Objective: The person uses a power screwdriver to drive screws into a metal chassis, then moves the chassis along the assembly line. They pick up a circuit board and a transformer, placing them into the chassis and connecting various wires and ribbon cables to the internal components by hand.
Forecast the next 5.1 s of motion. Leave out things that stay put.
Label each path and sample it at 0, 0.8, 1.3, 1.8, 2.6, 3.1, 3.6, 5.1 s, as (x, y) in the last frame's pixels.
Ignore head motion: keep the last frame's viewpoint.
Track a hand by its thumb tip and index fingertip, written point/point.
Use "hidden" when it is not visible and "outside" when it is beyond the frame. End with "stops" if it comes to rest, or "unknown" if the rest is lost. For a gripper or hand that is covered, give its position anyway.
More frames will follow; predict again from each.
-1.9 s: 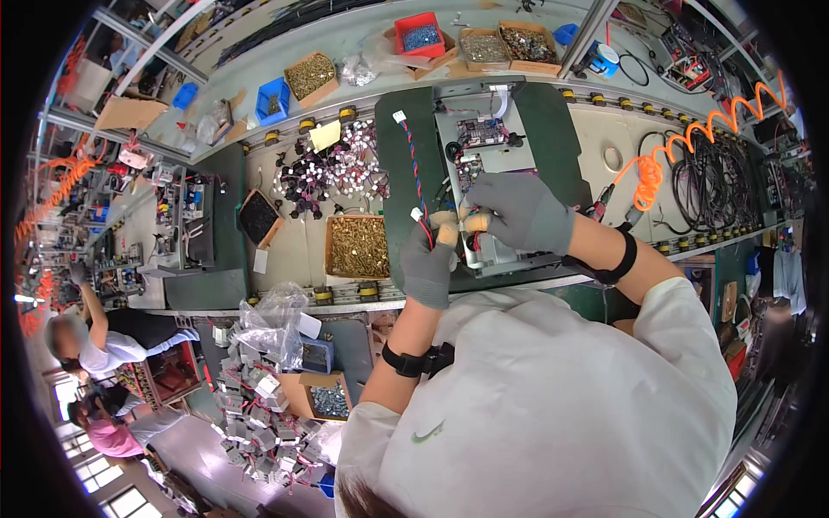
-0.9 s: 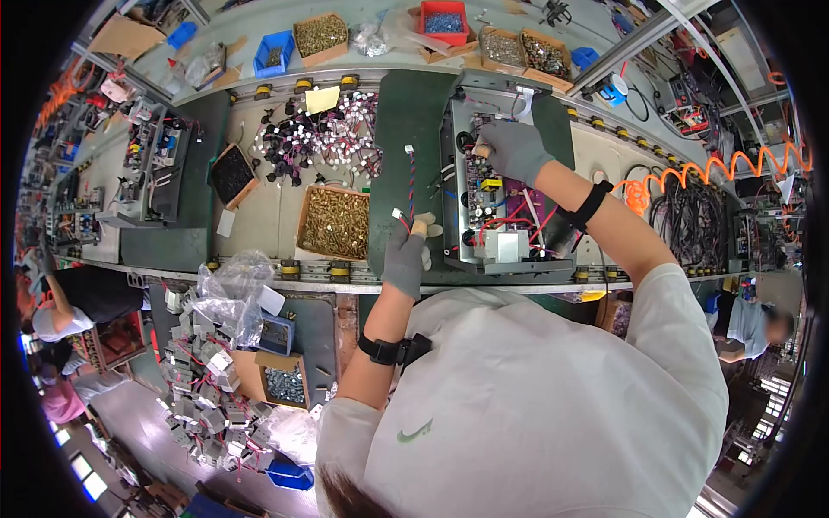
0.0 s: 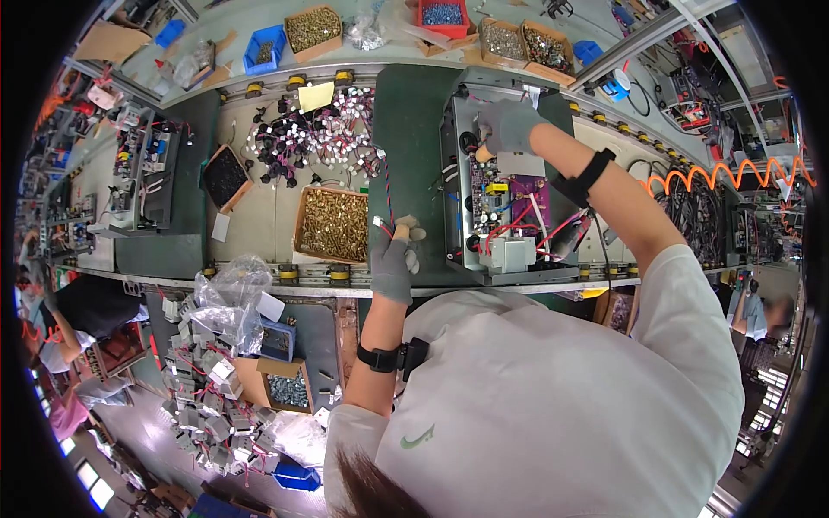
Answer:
long twisted red-blue wire with white connectors: (389, 192) (376, 200) (377, 201) (376, 206) (382, 196) (385, 196) (397, 190) (408, 186)
short red wire with white connector: (386, 231) (374, 242) (376, 242) (377, 243) (381, 236) (385, 234) (395, 227) (402, 233)
thin jumper wire with white connectors: (479, 142) (493, 143) (500, 138) (501, 131) (497, 141) (504, 135) (502, 135) (497, 142)
left hand: (402, 226)/(411, 220) (391, 241)/(395, 230) (394, 240)/(398, 232) (395, 243)/(397, 233) (398, 235)/(402, 228) (402, 232)/(406, 226) (414, 224)/(420, 218) (418, 234)/(432, 229)
right hand: (496, 148)/(495, 135) (517, 139)/(511, 131) (517, 135)/(502, 122) (518, 131)/(506, 121) (512, 140)/(505, 129) (525, 146)/(521, 142) (524, 147)/(521, 138) (525, 143)/(520, 134)

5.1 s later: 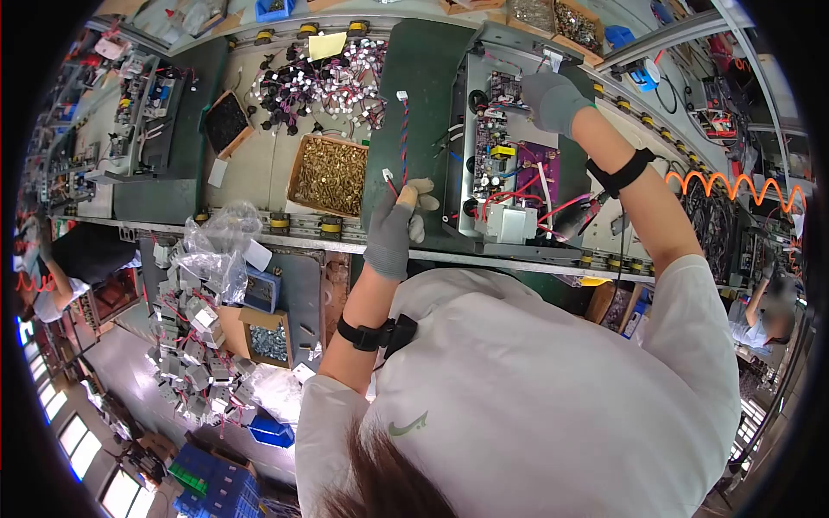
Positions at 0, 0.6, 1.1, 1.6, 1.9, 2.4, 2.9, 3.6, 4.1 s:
long twisted red-blue wire with white connectors: (404, 137) (537, 130) (580, 95) (564, 83) (532, 78) (542, 79) (541, 130) (531, 158) (538, 137)
short red wire with white connector: (392, 186) (449, 192) (489, 233) (489, 232) (489, 233) (491, 232) (486, 233) stops
left hand: (409, 189)/(426, 186) (462, 208)/(478, 201) (491, 251)/(496, 235) (487, 254)/(493, 234) (484, 253)/(494, 235) (491, 254)/(497, 237) (494, 252)/(491, 240) (496, 244)/(497, 238) (501, 245)/(499, 240)
right hand: (540, 110)/(536, 101) (554, 59)/(525, 83) (523, 118)/(523, 114) (522, 117)/(521, 112) (509, 103)/(509, 83) (510, 108)/(512, 85) (597, 165)/(592, 159) (554, 214)/(549, 192) (577, 177)/(575, 166)

